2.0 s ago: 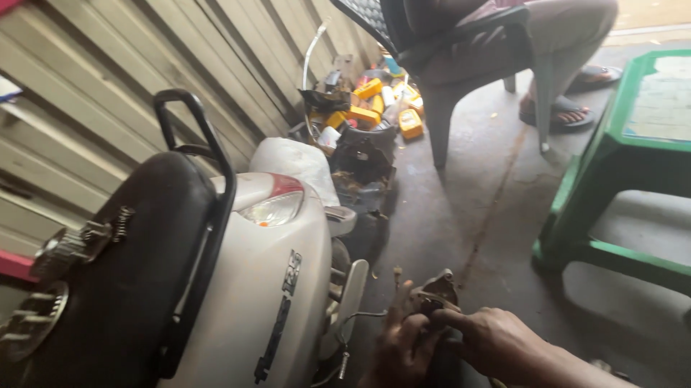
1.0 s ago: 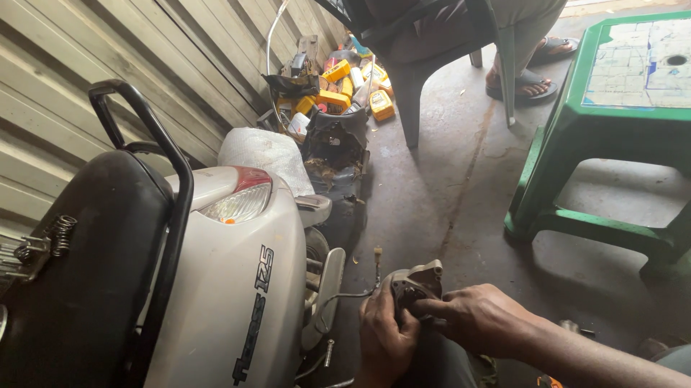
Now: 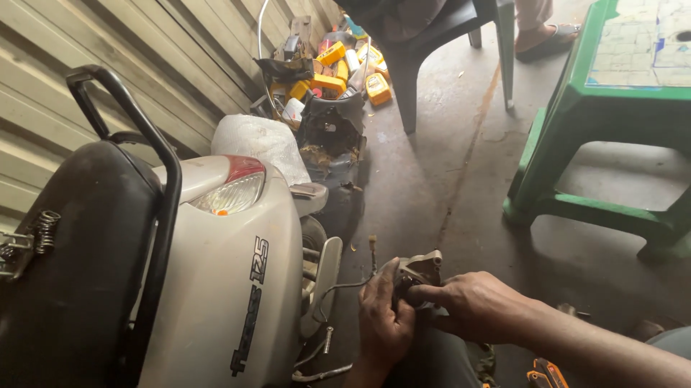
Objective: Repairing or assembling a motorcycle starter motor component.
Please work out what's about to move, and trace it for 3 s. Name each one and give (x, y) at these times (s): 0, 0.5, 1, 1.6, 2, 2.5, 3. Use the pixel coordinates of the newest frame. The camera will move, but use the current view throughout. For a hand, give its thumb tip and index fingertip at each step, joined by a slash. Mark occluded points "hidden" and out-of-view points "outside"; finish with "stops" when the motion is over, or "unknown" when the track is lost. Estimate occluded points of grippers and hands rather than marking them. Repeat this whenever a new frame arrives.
metal starter motor housing with cable: (416, 280) (421, 281) (420, 286) (454, 256) (505, 240) (518, 256) (492, 240)
left hand: (401, 302)/(393, 260) (404, 302)/(398, 257) (403, 300)/(396, 255) (430, 267)/(427, 216) (474, 246)/(485, 209) (484, 259)/(501, 224) (466, 248)/(472, 217)
right hand: (428, 324)/(409, 296) (433, 321)/(411, 295) (435, 314)/(426, 243) (469, 295)/(475, 214) (511, 277)/(526, 201) (532, 297)/(551, 226) (520, 274)/(528, 201)

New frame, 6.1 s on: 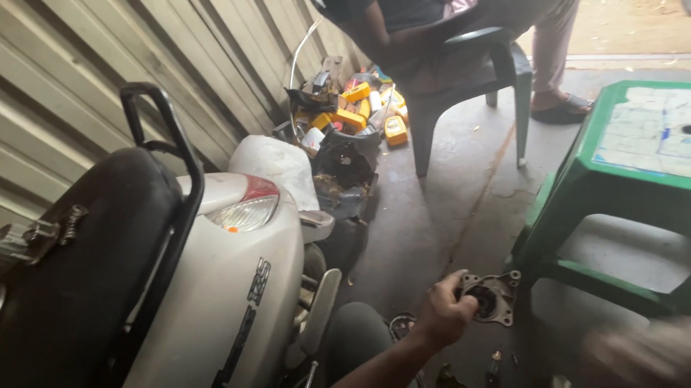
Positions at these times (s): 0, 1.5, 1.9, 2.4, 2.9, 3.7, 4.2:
metal starter motor housing with cable: (488, 299) (483, 286) (485, 284) (486, 288) (483, 283) (479, 278) (459, 265)
left hand: (472, 298)/(465, 274) (472, 295)/(452, 267) (476, 289)/(458, 266) (475, 294)/(478, 293) (475, 297)/(479, 281) (472, 292)/(468, 273) (457, 277)/(456, 263)

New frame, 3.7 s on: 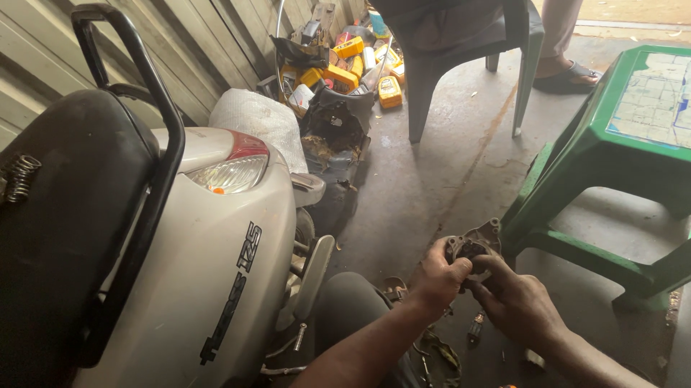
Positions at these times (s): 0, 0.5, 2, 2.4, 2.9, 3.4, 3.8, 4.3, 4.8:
metal starter motor housing with cable: (473, 249) (453, 235) (486, 273) (484, 275) (475, 268) (484, 279) (476, 275) (473, 264) (475, 265)
left hand: (466, 263)/(462, 244) (450, 248)/(450, 233) (478, 287)/(466, 252) (482, 288)/(466, 255) (467, 277)/(456, 246) (475, 287)/(466, 256) (475, 287)/(467, 256) (465, 275)/(454, 246) (466, 278)/(455, 247)
right hand: (471, 287)/(476, 259) (459, 301)/(462, 291) (497, 284)/(506, 243) (494, 282)/(497, 251) (537, 298)/(522, 300) (500, 286)/(504, 266) (485, 288)/(485, 264) (467, 310)/(473, 266) (467, 305)/(473, 261)

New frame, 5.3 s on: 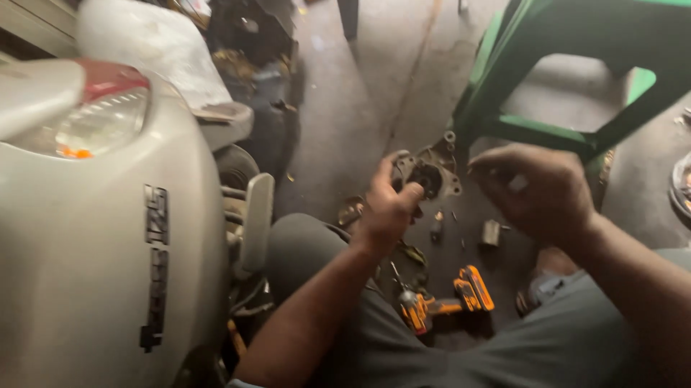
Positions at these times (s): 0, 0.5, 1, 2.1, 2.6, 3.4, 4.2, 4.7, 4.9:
metal starter motor housing with cable: (429, 176) (434, 176) (437, 178) (406, 158) (383, 145) (397, 154) (420, 172) (415, 165) (412, 162)
left hand: (419, 187)/(408, 155) (422, 189)/(412, 152) (434, 195)/(421, 152) (397, 176)/(390, 136) (373, 160)/(364, 122) (382, 164)/(381, 135) (408, 184)/(405, 146) (409, 180)/(403, 146) (406, 176)/(402, 144)
right hand: (473, 181)/(473, 166) (465, 167)/(466, 154) (445, 183)/(443, 163) (518, 141)/(515, 137) (486, 176)/(488, 168) (471, 199)/(479, 189) (468, 162)/(469, 150) (430, 187)/(430, 174) (426, 183)/(428, 170)

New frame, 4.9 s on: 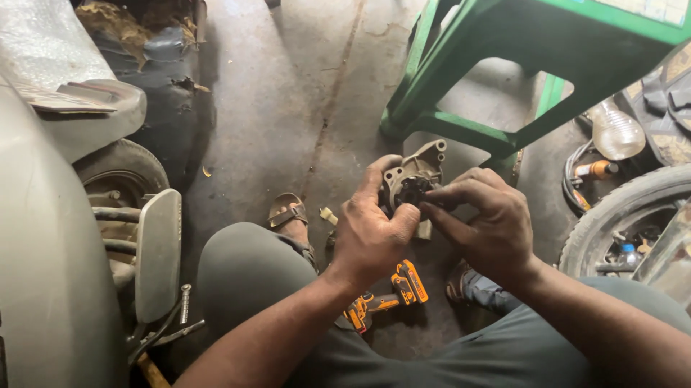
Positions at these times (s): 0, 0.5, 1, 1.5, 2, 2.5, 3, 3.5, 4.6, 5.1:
metal starter motor housing with cable: (412, 184) (411, 181) (406, 178) (409, 177) (406, 175) (411, 182) (406, 168) (425, 165) (401, 167) (416, 169)
left hand: (409, 206)/(398, 160) (410, 202)/(397, 156) (409, 200)/(393, 154) (410, 199)/(394, 153) (409, 196)/(393, 153) (397, 201)/(396, 151) (398, 193)/(391, 147) (419, 209)/(400, 153) (405, 207)/(390, 185) (416, 213)/(402, 191)
right hand: (427, 209)/(432, 195) (419, 202)/(430, 195) (417, 205)/(423, 195) (415, 194)/(421, 186) (413, 196)/(424, 190) (482, 183)/(482, 174) (408, 229)/(408, 191) (419, 210)/(424, 180) (445, 226)/(431, 219) (431, 287)/(419, 289)

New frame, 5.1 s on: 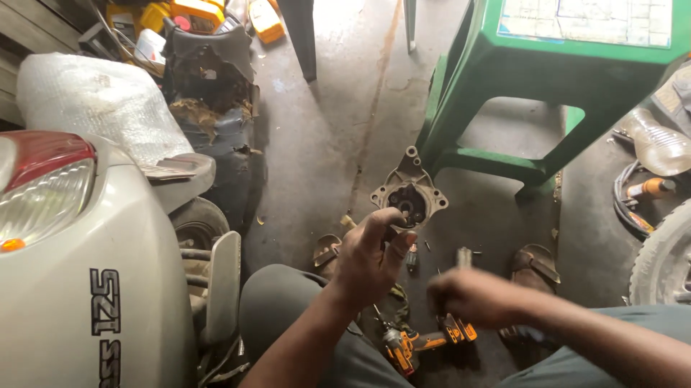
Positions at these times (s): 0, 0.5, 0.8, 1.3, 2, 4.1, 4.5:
metal starter motor housing with cable: (408, 197) (439, 221) (465, 228) (462, 224) (446, 221) hidden hidden
left hand: (412, 234)/(399, 216) (439, 262)/(434, 237) (454, 273)/(451, 240) (450, 268)/(442, 238) (444, 262)/(425, 207) (310, 176)/(311, 177) (328, 177)/(325, 178)
right hand: (453, 308)/(442, 311) (504, 205)/(493, 202) (505, 210)/(499, 199) (489, 212)/(478, 207) (453, 222)/(443, 202) unknown

